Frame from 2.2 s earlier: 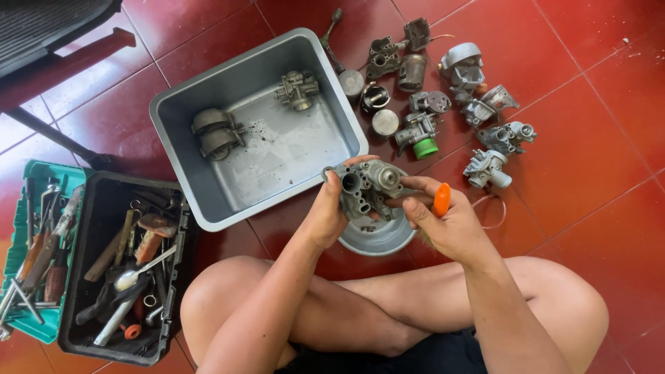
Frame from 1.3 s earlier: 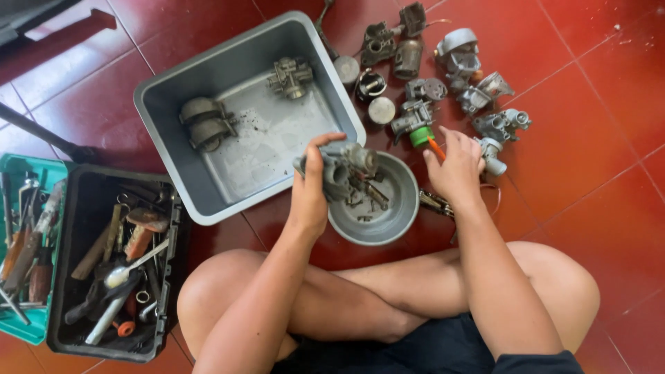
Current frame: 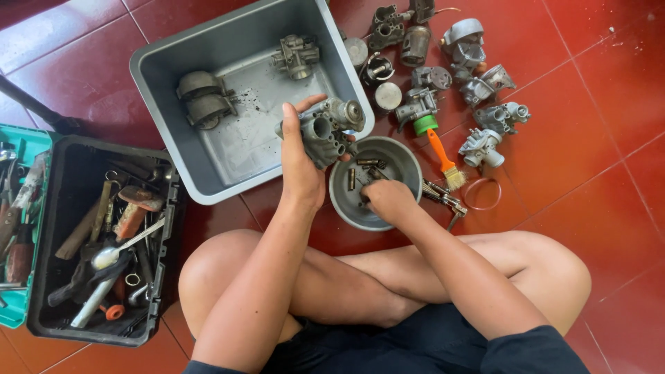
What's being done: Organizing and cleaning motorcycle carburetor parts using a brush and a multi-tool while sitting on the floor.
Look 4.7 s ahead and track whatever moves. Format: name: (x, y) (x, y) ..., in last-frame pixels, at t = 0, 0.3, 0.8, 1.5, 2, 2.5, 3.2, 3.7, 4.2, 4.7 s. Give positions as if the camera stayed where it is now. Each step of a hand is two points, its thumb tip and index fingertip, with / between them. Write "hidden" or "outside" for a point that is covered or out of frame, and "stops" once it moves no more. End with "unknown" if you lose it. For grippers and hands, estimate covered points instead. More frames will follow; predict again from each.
grey metal carburetor body: (326, 130) (328, 132) (337, 137) (353, 153) (363, 155) (365, 164) (353, 160) (370, 160) (384, 157) (385, 159)
small metal screw: hidden hidden hidden hidden hidden (410, 167) (394, 174) (402, 166) hidden hidden
left hand: (282, 106)/(323, 92) (284, 109)/(325, 97) (295, 112)/(336, 103) (345, 121)/(349, 130) (356, 127)/(358, 134) (321, 120)/(377, 134) (304, 121)/(374, 132) (336, 136)/(382, 128) (392, 155)/(383, 120) (404, 172)/(379, 116)
right hand: (370, 205)/(369, 197) (374, 195)/(370, 191) (371, 200)/(366, 188) (414, 183)/(408, 177) (374, 203)/(372, 189) (415, 176)/(406, 157) (401, 181)/(400, 178) (403, 174)/(405, 169) (401, 176)/(405, 137) (441, 161)/(439, 125)

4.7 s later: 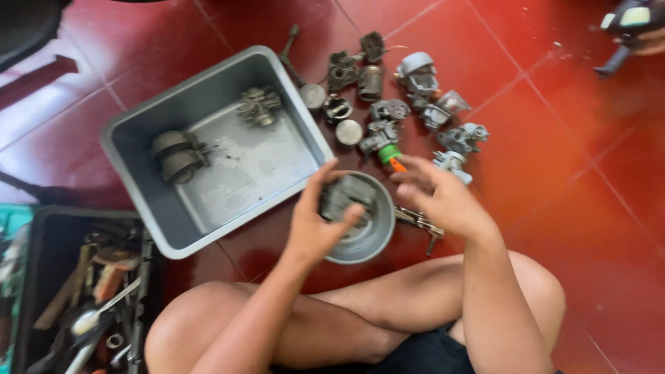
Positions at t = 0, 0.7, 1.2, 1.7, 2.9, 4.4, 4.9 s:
grey metal carburetor body: (347, 199) (342, 191) (351, 202) (337, 194) (355, 208) (330, 201) (318, 192)
orange-handled paintbrush: (398, 166) (400, 189) (396, 194) (417, 211) (473, 245) (499, 198) (432, 251)
left hand: (366, 210)/(337, 160) (351, 214)/(343, 163) (358, 207)/(350, 188) (355, 207)/(326, 186) (352, 223)/(345, 172) (330, 207)/(323, 175) (312, 188)/(313, 185)
right hand: (406, 193)/(400, 158) (410, 191)/(417, 185) (405, 202)/(409, 182) (383, 186)/(386, 178) (418, 207)/(414, 208) (463, 167)/(450, 153) (389, 210)/(385, 199)

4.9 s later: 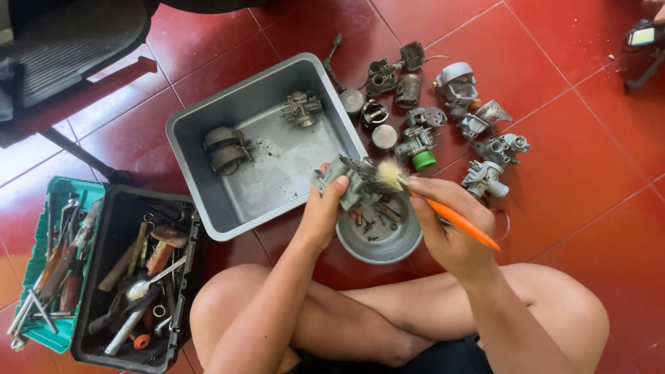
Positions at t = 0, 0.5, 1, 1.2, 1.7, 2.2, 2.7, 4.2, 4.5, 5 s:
grey metal carburetor body: (348, 182) (352, 189) (353, 188) (353, 187) (338, 176) (316, 167) (349, 192) (330, 192) (335, 197) (347, 195)
orange-handled paintbrush: (439, 206) (436, 202) (439, 188) (429, 206) (409, 224) (419, 216) (423, 202) (397, 232) (417, 208) (426, 196)
left hand: (342, 177)/(343, 175) (365, 197)/(350, 176) (359, 193)/(349, 180) (351, 192)/(343, 181) (336, 178)/(335, 166) (277, 161)/(331, 151) (343, 190)/(346, 180) (314, 191)/(330, 181) (323, 189)/(333, 188) (340, 188)/(346, 184)
right hand: (414, 196)/(410, 185) (404, 189)/(400, 177) (404, 184)/(397, 171) (392, 206)/(388, 195) (391, 237)/(385, 239) (392, 220)/(396, 197) (386, 192)/(390, 183) (368, 224)/(373, 209) (383, 202)/(383, 194) (395, 192)/(392, 182)

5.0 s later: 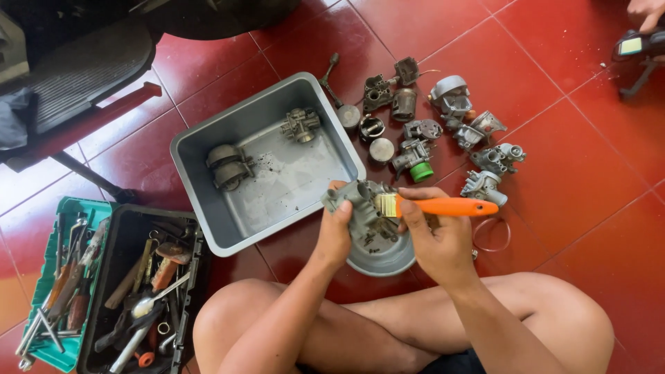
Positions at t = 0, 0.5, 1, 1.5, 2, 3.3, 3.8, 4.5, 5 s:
grey metal carburetor body: (359, 207) (350, 205) (352, 202) (341, 193) (345, 204) (367, 229) (382, 230) (369, 212) (343, 202)
orange-handled paintbrush: (434, 207) (421, 214) (429, 203) (502, 182) (437, 222) (448, 218) (495, 194) (492, 184) (465, 191)
left hand: (351, 200)/(357, 196) (341, 195)/(346, 200) (344, 194)/(350, 195) (313, 184)/(342, 179) (333, 202)/(344, 189) (378, 255)/(346, 184) (393, 263)/(368, 209) (375, 229)/(346, 171) (310, 190)/(357, 176)
right hand: (404, 203)/(402, 193) (395, 214)/(390, 203) (403, 202)/(397, 191) (518, 176)/(495, 168) (410, 222)/(416, 204) (423, 221)/(421, 211) (476, 185)/(464, 175) (486, 171)/(478, 161) (451, 185)/(450, 168)

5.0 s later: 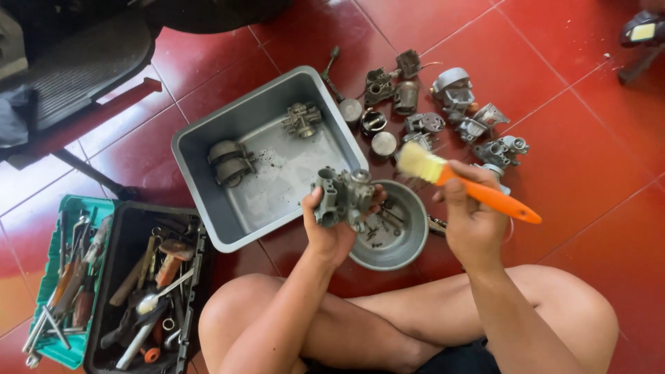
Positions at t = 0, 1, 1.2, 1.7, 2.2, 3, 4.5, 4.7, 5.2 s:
grey metal carburetor body: (344, 197) (375, 200) (411, 210) (355, 213) (344, 208) (350, 221) (375, 218) (349, 205) (354, 207)
orange-handled paintbrush: (468, 185) (432, 200) (463, 187) (412, 235) (407, 246) (442, 226) (438, 215) (411, 237) (415, 226)
left hand: (311, 186)/(358, 172) (375, 201)/(370, 171) (407, 234)/(393, 189) (331, 184)/(363, 177) (314, 182)/(358, 176) (321, 204)/(375, 182) (349, 190)/(368, 188) (316, 183)/(343, 181) (323, 188)/(355, 184)
right hand: (454, 179)/(452, 162) (435, 204)/(430, 180) (465, 187)/(460, 163) (391, 230)/(390, 216) (383, 239)/(377, 227) (430, 218)/(411, 214) (428, 212)/(426, 190) (389, 235)/(383, 225) (400, 229)/(400, 205)

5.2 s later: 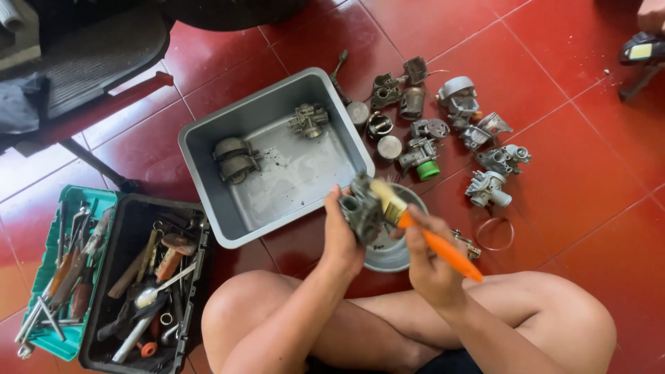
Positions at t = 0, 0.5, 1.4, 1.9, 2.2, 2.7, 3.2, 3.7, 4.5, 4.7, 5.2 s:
grey metal carburetor body: (362, 210) (349, 203) (329, 216) (352, 222) (354, 196) (384, 232) (398, 235) (395, 247) (363, 247) (360, 230) (364, 237)
orange-handled paintbrush: (424, 230) (414, 241) (420, 286) (430, 241) (477, 228) (502, 234) (472, 211) (474, 185) (485, 222) (439, 256) (456, 201)
left hand: (332, 189)/(363, 187) (316, 190)/(348, 182) (310, 187)/(364, 185) (331, 198)/(376, 186) (338, 205)/(342, 163) (398, 253)/(380, 201) (409, 251)/(408, 205) (402, 266)/(394, 232) (348, 218)/(381, 217) (344, 203)/(372, 201) (351, 212)/(387, 200)
right hand: (409, 232)/(409, 208) (395, 241)/(394, 218) (402, 297)/(387, 276) (406, 243)/(405, 219) (467, 236)/(455, 209) (501, 227)/(482, 220) (454, 203)/(447, 201) (466, 177)/(456, 176) (470, 219)/(464, 203) (419, 260)/(418, 234) (445, 194)/(436, 188)

